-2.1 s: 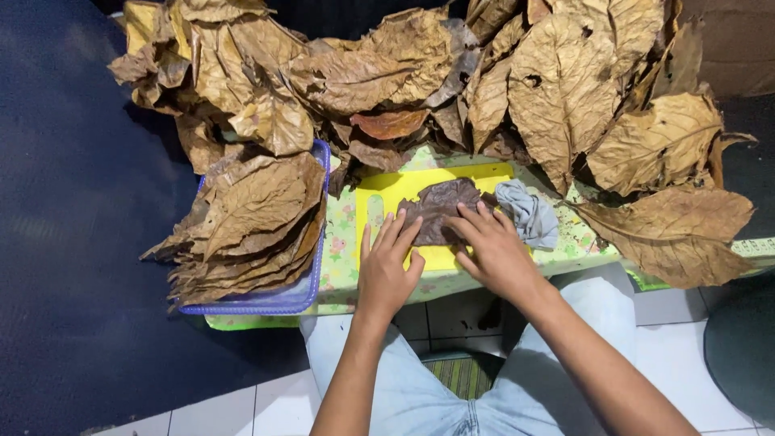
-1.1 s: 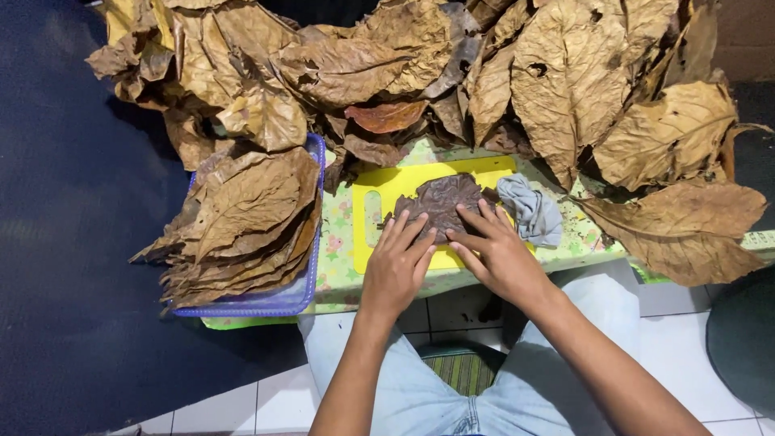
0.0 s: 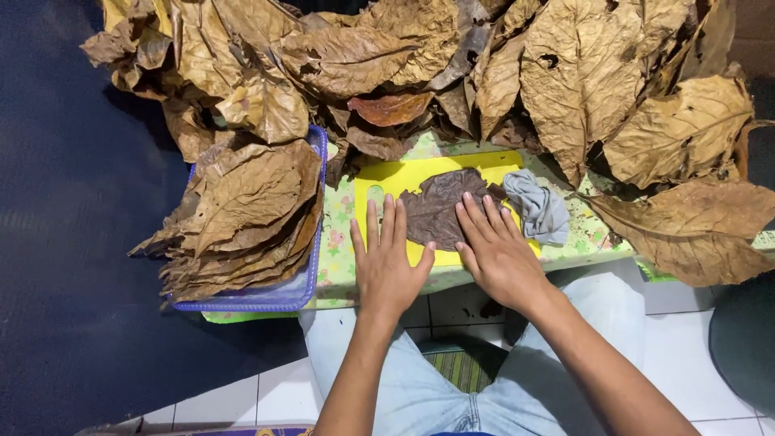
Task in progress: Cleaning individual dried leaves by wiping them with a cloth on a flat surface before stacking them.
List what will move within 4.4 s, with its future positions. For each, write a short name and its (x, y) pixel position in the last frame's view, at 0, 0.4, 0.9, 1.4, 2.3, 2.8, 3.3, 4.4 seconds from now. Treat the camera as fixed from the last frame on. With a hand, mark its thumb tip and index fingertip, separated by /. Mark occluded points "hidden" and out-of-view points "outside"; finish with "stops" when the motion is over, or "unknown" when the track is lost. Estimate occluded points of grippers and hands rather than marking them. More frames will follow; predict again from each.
light blue-grey cloth: (539, 207) (539, 207) (541, 170) (474, 210) (512, 204) (449, 214) (428, 223) (469, 171)
left hand: (433, 243)/(405, 202) (429, 243)/(434, 217) (430, 243)/(433, 216) (429, 245)/(414, 208) (430, 244)/(417, 209) stops
right hand: (457, 246)/(455, 209) (455, 245)/(458, 206) (546, 187)/(548, 162) (466, 226)/(467, 216) (509, 220)/(508, 206) (443, 233)/(439, 218) (425, 245)/(417, 227) (467, 185)/(461, 175)

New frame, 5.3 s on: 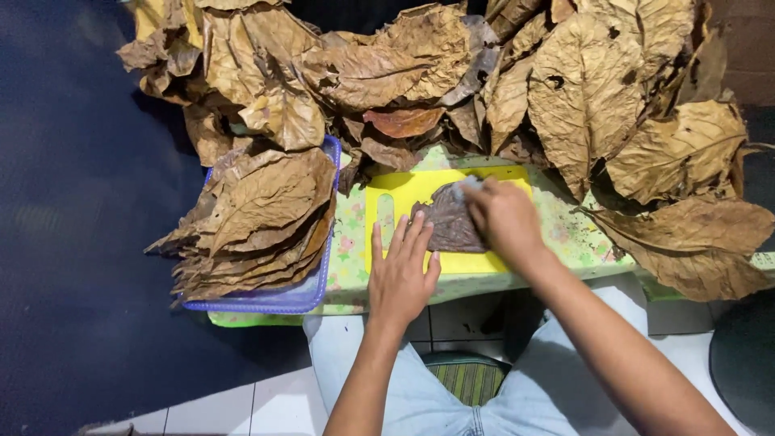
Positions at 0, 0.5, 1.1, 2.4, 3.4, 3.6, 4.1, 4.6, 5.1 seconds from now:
light blue-grey cloth: (469, 189) (496, 193) (449, 198) (547, 203) (564, 212) (564, 212) (524, 199) (442, 202) (427, 221)
right hand: (470, 208)/(467, 202) (495, 213)/(488, 200) (450, 216)/(439, 208) (535, 229)/(544, 179) (469, 243)/(464, 214) (504, 234)/(497, 203) (529, 218)/(517, 181) (448, 211)/(441, 200) (435, 227)/(425, 220)

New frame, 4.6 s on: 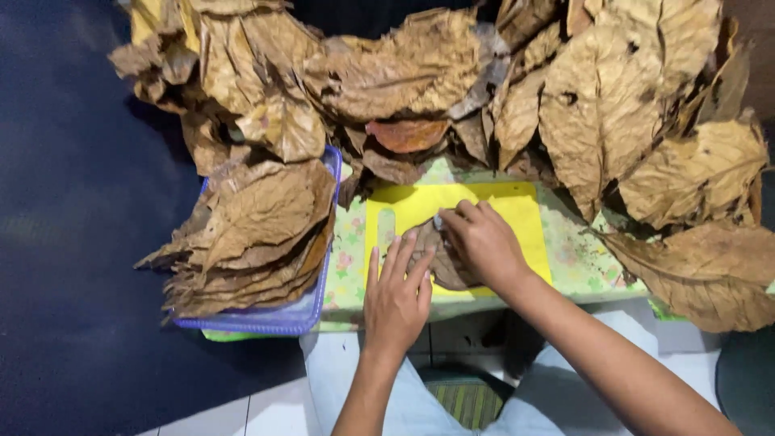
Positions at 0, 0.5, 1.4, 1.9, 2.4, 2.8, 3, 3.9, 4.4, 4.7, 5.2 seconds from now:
light blue-grey cloth: (442, 222) (425, 243) (476, 218) (450, 256) (473, 252) (496, 243) (521, 247) (433, 251) (496, 256) (454, 237) (424, 235)
left hand: (428, 271)/(434, 252) (425, 272)/(430, 258) (427, 272)/(433, 254) (420, 269)/(424, 246) (418, 273)/(429, 249) (422, 275)/(437, 251) (423, 278)/(440, 248) (423, 269)/(417, 231) (422, 273)/(433, 246) (422, 274)/(435, 248) (421, 272)/(428, 256)
right hand: (448, 230)/(440, 218) (434, 247)/(424, 239) (478, 224)/(476, 213) (449, 268)/(446, 255) (476, 265)/(472, 250) (491, 257)/(491, 243) (515, 247)/(522, 241) (436, 260)/(431, 244) (497, 265)/(497, 257) (444, 236)/(442, 226) (428, 245)/(423, 235)

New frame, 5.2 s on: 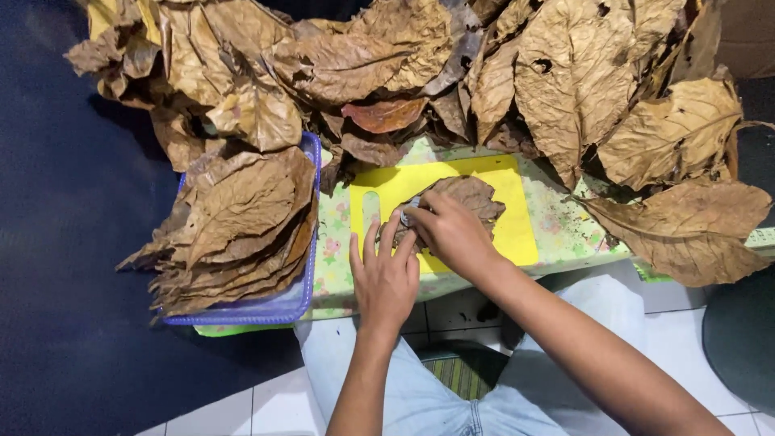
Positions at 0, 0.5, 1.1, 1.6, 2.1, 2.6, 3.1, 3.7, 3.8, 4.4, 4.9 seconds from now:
dark brown dried leaf: (451, 212) (451, 212) (451, 212) (451, 212) (451, 212) (451, 212) (451, 212) (453, 230) (460, 242) (452, 232) (275, 223)
light blue-grey cloth: (409, 214) (407, 215) (415, 210) (446, 190) (473, 181) (501, 216) (493, 225) (521, 208) (520, 210) (533, 219) (545, 227)
left hand: (409, 252)/(416, 236) (408, 253)/(413, 239) (406, 252)/(417, 231) (406, 252)/(418, 228) (407, 253)/(419, 228) (409, 253)/(421, 228) (412, 253)/(424, 228) (440, 275)/(426, 241) (424, 275)/(428, 249) (410, 262)/(400, 235) (227, 265)/(198, 239)
right hand: (415, 225)/(409, 215) (414, 226)/(408, 218) (423, 221)/(415, 216) (450, 204)/(440, 197) (475, 195)/(470, 183) (507, 230)/(500, 222) (497, 242)/(491, 232) (527, 220)/(525, 198) (528, 222)/(524, 199) (490, 225)/(504, 172) (328, 215)/(309, 195)

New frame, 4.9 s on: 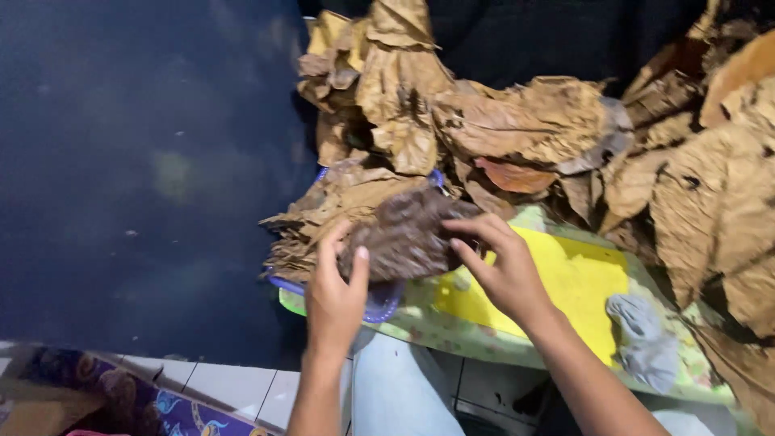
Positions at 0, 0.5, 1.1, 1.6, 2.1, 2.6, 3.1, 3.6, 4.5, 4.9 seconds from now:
dark brown dried leaf: (409, 234) (370, 215) (378, 219) (373, 213) stops
small reddish dried leaf: (516, 177) (516, 177) (516, 177) (516, 177) (514, 177) (512, 187) (533, 269) (529, 299) (563, 303) (554, 290)
left hand: (361, 252)/(346, 223) (347, 245)/(359, 227) (353, 264)/(360, 236) (351, 247)/(361, 226) (507, 222)/(507, 206) (507, 239)/(506, 209) (483, 249)/(486, 225) (491, 328)/(503, 305) (515, 321)/(531, 307) (519, 309)/(525, 288)
right hand: (451, 243)/(443, 222) (379, 230)/(368, 204) (384, 243)/(383, 220) (464, 264)/(456, 251) (528, 210)/(527, 174) (536, 212)/(525, 187) (545, 303)/(547, 268) (528, 333)/(523, 305) (548, 342)/(527, 344) (545, 311)/(547, 278)

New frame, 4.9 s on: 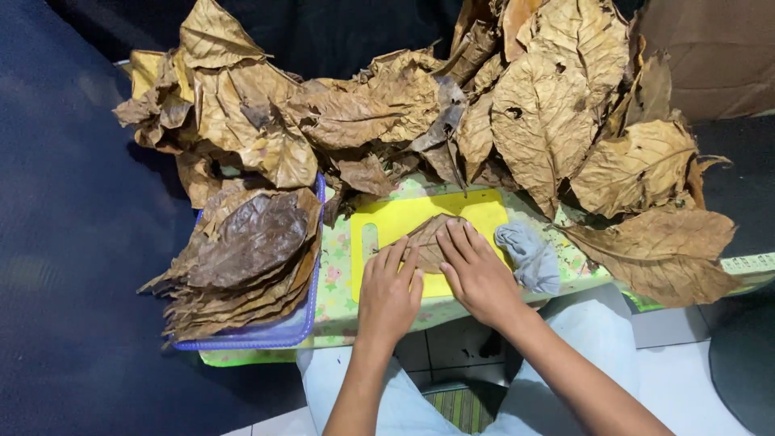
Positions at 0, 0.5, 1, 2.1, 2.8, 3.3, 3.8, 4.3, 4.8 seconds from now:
light blue-grey cloth: (529, 257) (529, 257) (529, 257) (462, 241) (452, 251) (411, 225) (416, 232) (406, 241) (447, 220)
left hand: (418, 271)/(419, 250) (434, 255)/(423, 236) (397, 265)/(396, 243) stops
right hand: (442, 263)/(436, 233) (440, 264)/(440, 233) (447, 265)/(443, 235) (462, 261)/(458, 247) (448, 267)/(445, 258) (409, 236)/(404, 229) (415, 245)/(412, 239) (402, 256)/(400, 242) (443, 235)/(442, 230)

